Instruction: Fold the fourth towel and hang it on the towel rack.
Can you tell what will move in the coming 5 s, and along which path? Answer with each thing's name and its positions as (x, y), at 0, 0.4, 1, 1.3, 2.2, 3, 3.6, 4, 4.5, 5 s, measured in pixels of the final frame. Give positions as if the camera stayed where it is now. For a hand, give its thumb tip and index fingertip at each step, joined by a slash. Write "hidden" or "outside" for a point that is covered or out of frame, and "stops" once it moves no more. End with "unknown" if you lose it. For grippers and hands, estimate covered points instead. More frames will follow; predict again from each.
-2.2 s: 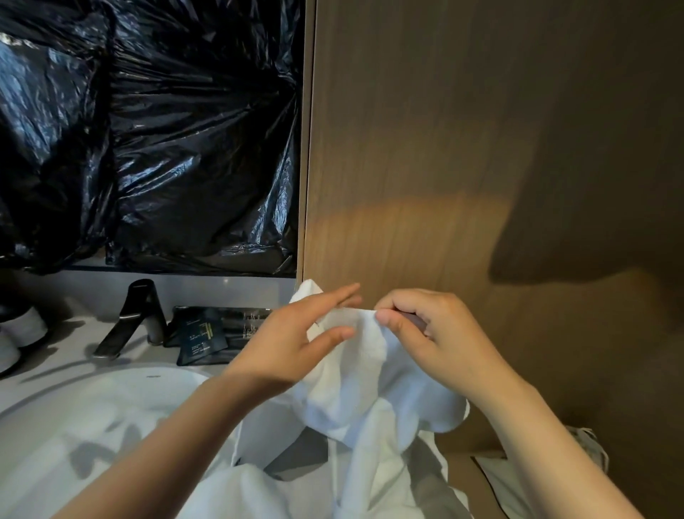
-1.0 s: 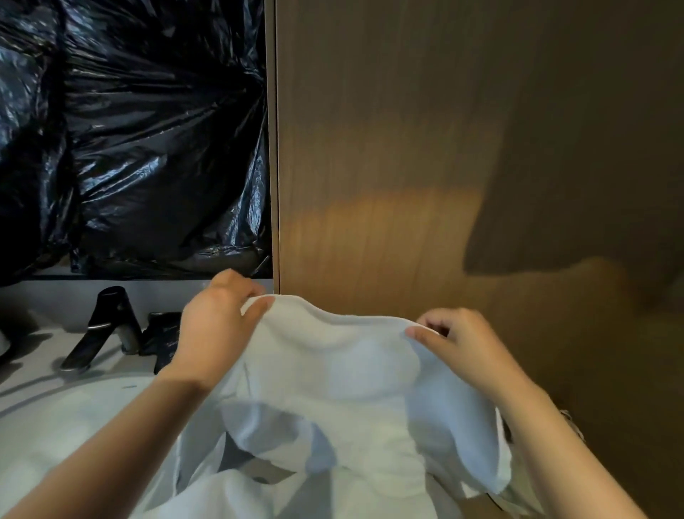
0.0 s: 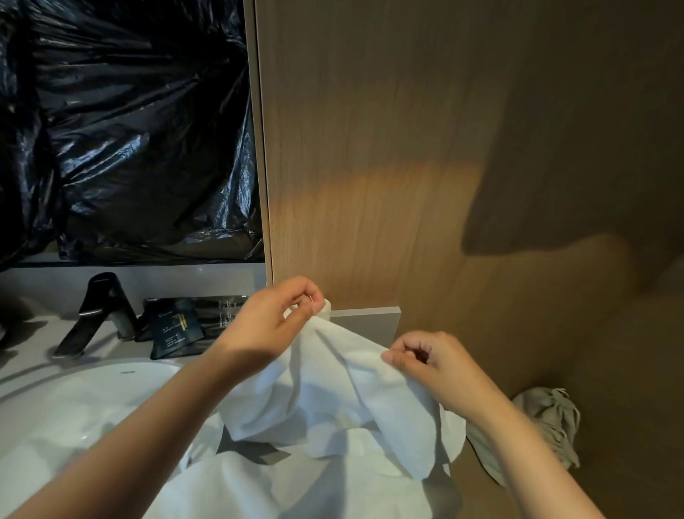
white hand towel: (342, 391) (328, 384) (354, 367) (363, 408) (354, 416) (359, 414) (353, 416) (352, 415) (306, 349) (282, 343)
left hand: (318, 304)/(322, 311) (310, 301)/(306, 305) (340, 231)/(338, 229) (318, 330)/(292, 309) (310, 335)/(310, 329) (334, 352)/(339, 344) (339, 364)/(336, 347) (320, 338)/(328, 321) (300, 220)/(307, 201) (271, 217)/(281, 202)
right hand: (382, 353)/(400, 373) (416, 375)/(438, 400) (439, 270)/(449, 313) (406, 334)/(400, 321) (372, 362)/(376, 365) (358, 353)/(360, 357) (348, 353)/(347, 356) (343, 343)/(342, 342) (333, 252)/(322, 257) (339, 293)/(329, 301)

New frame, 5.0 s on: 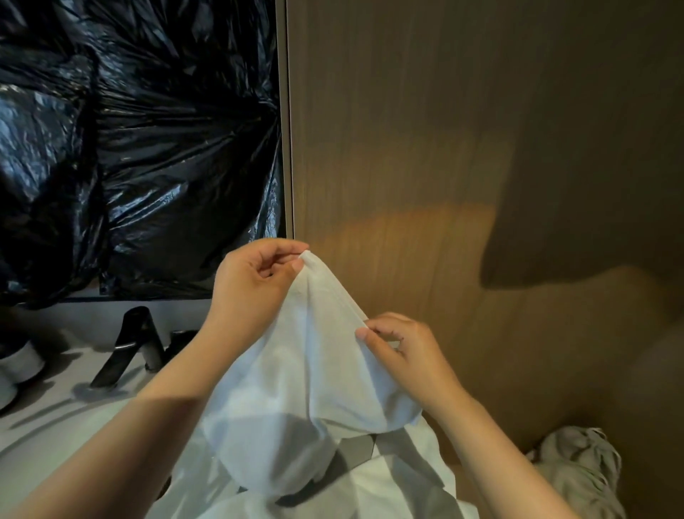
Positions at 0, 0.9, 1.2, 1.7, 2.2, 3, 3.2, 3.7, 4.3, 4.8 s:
white hand towel: (308, 380) (309, 376) (310, 376) (331, 368) (368, 300) (358, 357) (370, 390) (379, 426) (376, 425) (381, 405)
left hand: (299, 259)/(308, 245) (288, 252)/(297, 241) (280, 251)/(289, 243) (271, 233)/(280, 221) (244, 171)/(249, 156) (321, 252)/(325, 241) (357, 303)/(359, 293) (382, 363)/(382, 355) (373, 386)/(371, 384) (363, 385)/(349, 400)
right hand: (361, 329)/(352, 337) (377, 418)/(388, 435) (399, 422)/(413, 441) (458, 372)/(461, 390) (513, 225)/(512, 228) (465, 316)/(466, 291) (423, 342)/(420, 322) (398, 372)/(387, 370) (398, 358)/(392, 368) (411, 334)/(399, 339)

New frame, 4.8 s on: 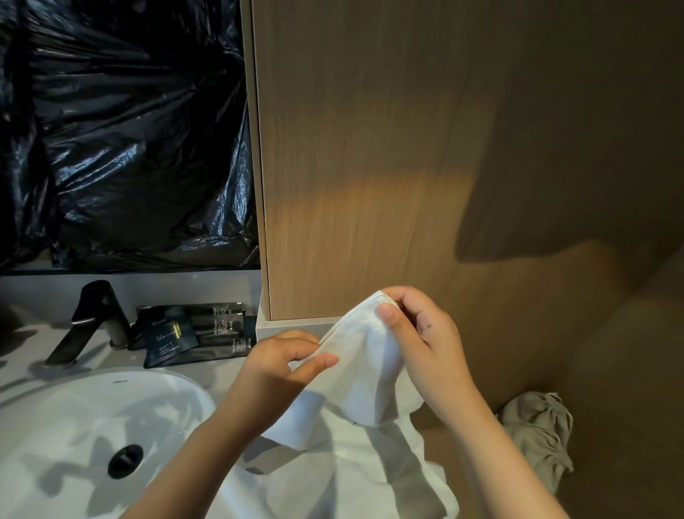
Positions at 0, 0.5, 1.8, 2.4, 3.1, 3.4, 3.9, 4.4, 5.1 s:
white hand towel: (353, 375) (371, 363) (390, 334) (392, 321) (374, 338) (379, 350) (379, 340) (358, 301) (361, 340)
left hand: (336, 356)/(321, 371) (327, 360)/(323, 373) (305, 346)/(306, 356) (284, 326)/(270, 355) (284, 341)/(260, 358) (281, 372)/(279, 382) (273, 354)/(264, 350) (231, 220)/(229, 225) (252, 246)/(251, 253)
right hand: (383, 304)/(371, 309) (406, 266)/(397, 263) (463, 214)/(451, 217) (484, 192)/(474, 195) (462, 216)/(455, 217) (448, 229)/(445, 231) (463, 222)/(459, 221) (526, 193)/(521, 191) (507, 262)/(500, 271)

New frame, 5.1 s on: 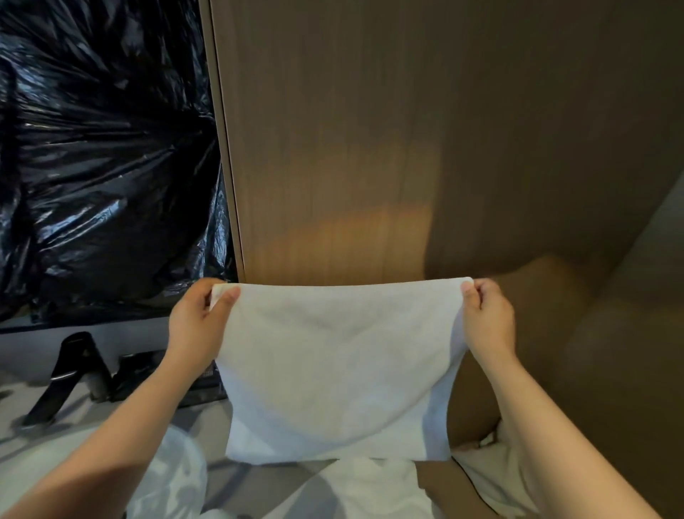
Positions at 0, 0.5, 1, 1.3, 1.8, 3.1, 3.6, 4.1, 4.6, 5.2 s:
white hand towel: (342, 369) (335, 399) (339, 418) (336, 419) (360, 402) (364, 311) (353, 329) (346, 316) (346, 361) (348, 368)
left hand: (232, 287)/(231, 293) (319, 334)/(322, 333) (333, 371)/(332, 364) (343, 376)/(341, 375) (334, 395)/(331, 408) (232, 245)/(233, 248) (222, 242)/(215, 226) (217, 238)/(214, 240) (252, 259)/(243, 267) (299, 281)/(295, 290)
right hand: (470, 283)/(465, 291) (388, 336)/(382, 320) (354, 364)/(346, 373) (364, 357)/(354, 367) (393, 315)/(383, 327) (509, 178)/(507, 179) (502, 201)/(499, 201) (492, 225)/(473, 246) (468, 261)/(461, 272) (414, 289)/(411, 290)

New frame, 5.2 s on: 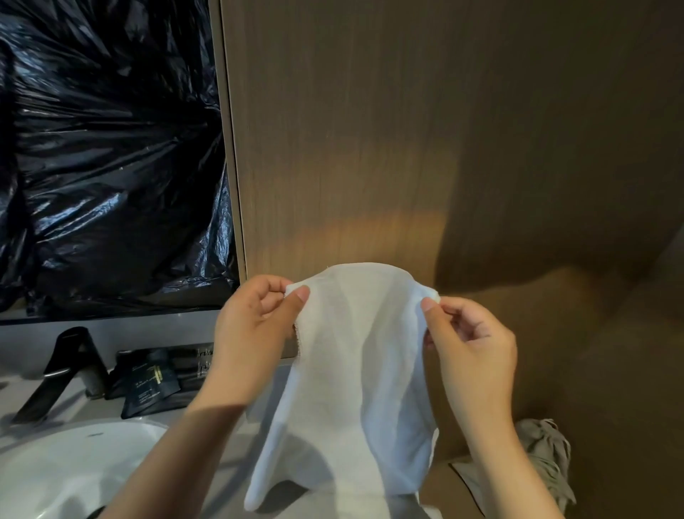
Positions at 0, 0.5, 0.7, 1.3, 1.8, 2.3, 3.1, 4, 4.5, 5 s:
white hand towel: (353, 385) (333, 418) (328, 417) (332, 405) (328, 392) (296, 377) (299, 372) (337, 372) (347, 354) (318, 387)
left hand: (304, 288)/(299, 297) (320, 326)/(321, 327) (316, 333)/(321, 330) (312, 307)/(322, 305) (325, 297)/(327, 273) (273, 264)/(273, 238) (263, 264)/(261, 239) (298, 356)/(296, 347) (278, 403)/(282, 404) (228, 383)/(230, 385)
right hand: (428, 302)/(424, 303) (353, 341)/(345, 337) (353, 341)/(346, 318) (334, 306)/(339, 294) (338, 272)/(348, 271) (368, 298)/(375, 312) (382, 282)/(380, 282) (341, 259)/(341, 269) (364, 240)/(364, 253) (420, 283)/(415, 291)

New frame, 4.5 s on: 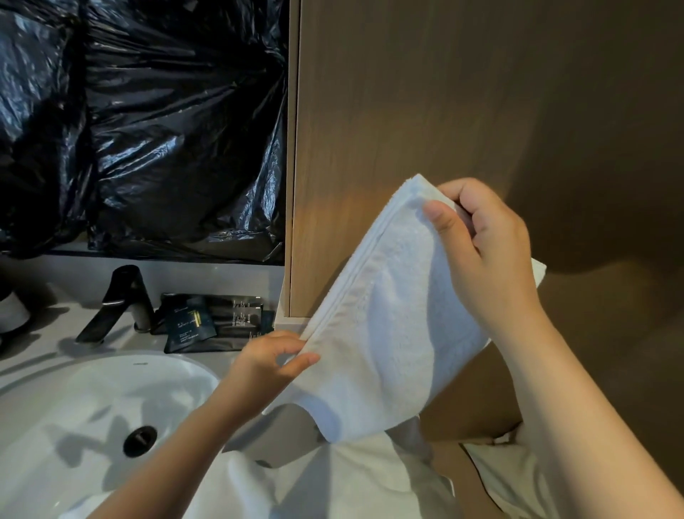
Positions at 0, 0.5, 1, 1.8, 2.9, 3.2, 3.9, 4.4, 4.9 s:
white hand towel: (390, 316) (356, 345) (359, 411) (354, 406) (338, 450) (326, 457) (332, 462) stops
left hand: (314, 355)/(316, 357) (270, 330)/(271, 331) (280, 383)/(272, 392) (264, 374)/(263, 370) (275, 382)/(270, 378) (243, 411)/(226, 404) (222, 489)/(175, 515) (221, 490)/(184, 498) (246, 432)/(218, 460)
right hand: (428, 198)/(424, 213) (472, 255)/(464, 263) (455, 327)/(450, 343) (472, 337)/(465, 347) (443, 389)/(447, 396) (371, 393)/(371, 382) (280, 415)/(285, 402) (277, 402)/(279, 407) (310, 410)/(317, 397)

